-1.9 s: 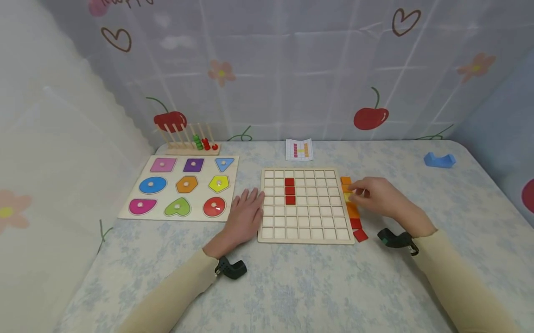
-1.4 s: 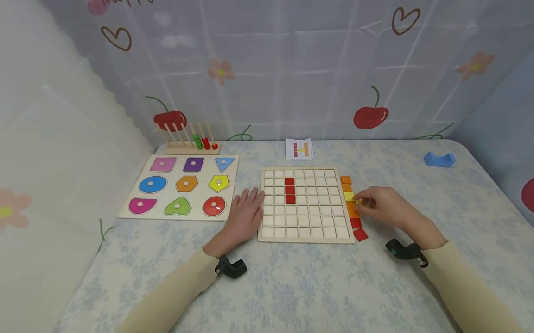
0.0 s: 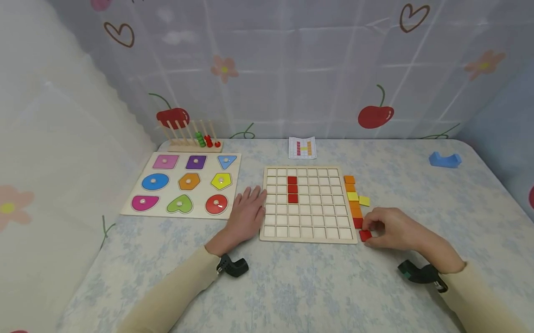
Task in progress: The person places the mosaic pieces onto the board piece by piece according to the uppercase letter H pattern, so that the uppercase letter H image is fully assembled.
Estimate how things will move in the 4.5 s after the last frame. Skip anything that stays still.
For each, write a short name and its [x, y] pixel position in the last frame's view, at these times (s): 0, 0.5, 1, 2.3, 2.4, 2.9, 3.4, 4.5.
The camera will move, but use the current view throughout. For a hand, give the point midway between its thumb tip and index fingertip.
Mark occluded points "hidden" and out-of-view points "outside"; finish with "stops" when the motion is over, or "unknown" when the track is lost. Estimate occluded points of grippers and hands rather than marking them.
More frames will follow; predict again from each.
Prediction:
red square mosaic tile: [365, 236] [367, 236] [367, 237] [372, 229] [372, 229] [365, 225] [341, 212] [298, 209]
right hand: [367, 239] [369, 241] [367, 241] [370, 232] [370, 230] [364, 228] [340, 216] [299, 210]

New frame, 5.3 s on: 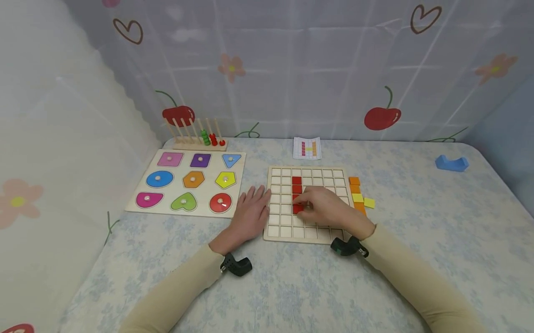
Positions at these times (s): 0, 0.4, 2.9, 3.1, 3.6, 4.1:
right hand: [298, 210] [298, 210] [299, 211] [298, 211] [299, 210] [325, 209]

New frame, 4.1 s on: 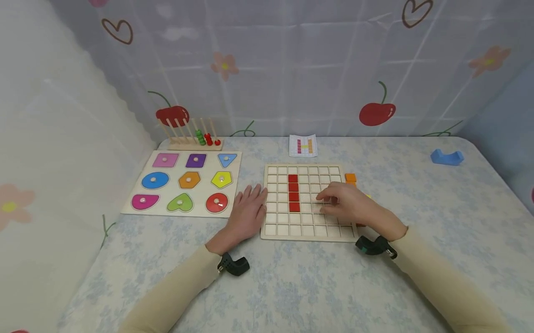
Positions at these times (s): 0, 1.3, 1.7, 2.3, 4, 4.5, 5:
right hand: [321, 206] [363, 221] [362, 224] [362, 226] [364, 228] [366, 227] [365, 224]

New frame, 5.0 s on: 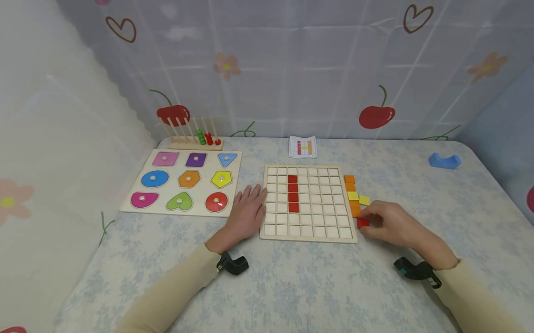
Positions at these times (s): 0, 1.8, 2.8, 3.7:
red square mosaic tile: [363, 223] [310, 215] [297, 216] [294, 218]
right hand: [363, 225] [309, 218] [296, 219] [295, 221]

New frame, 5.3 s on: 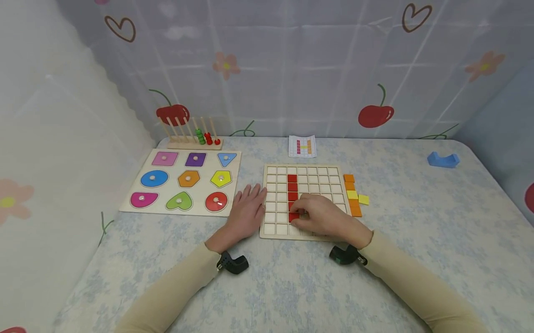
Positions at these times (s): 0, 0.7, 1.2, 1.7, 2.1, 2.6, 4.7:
right hand: [294, 220] [295, 220] [295, 220] [296, 220] [305, 208] [330, 193] [355, 195]

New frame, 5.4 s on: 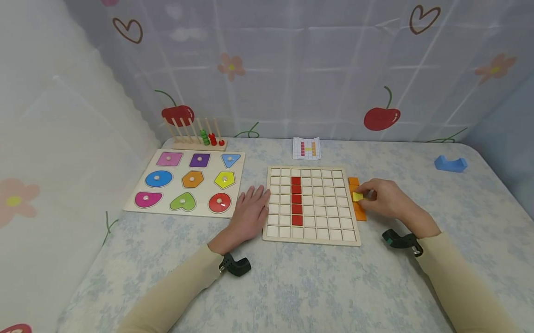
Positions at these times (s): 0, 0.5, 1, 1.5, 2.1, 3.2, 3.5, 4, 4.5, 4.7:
yellow square mosaic tile: [357, 196] [358, 196] [349, 196] [327, 195] [313, 196] [308, 198] stops
right hand: [360, 199] [360, 198] [350, 198] [329, 197] [316, 198] [310, 200] stops

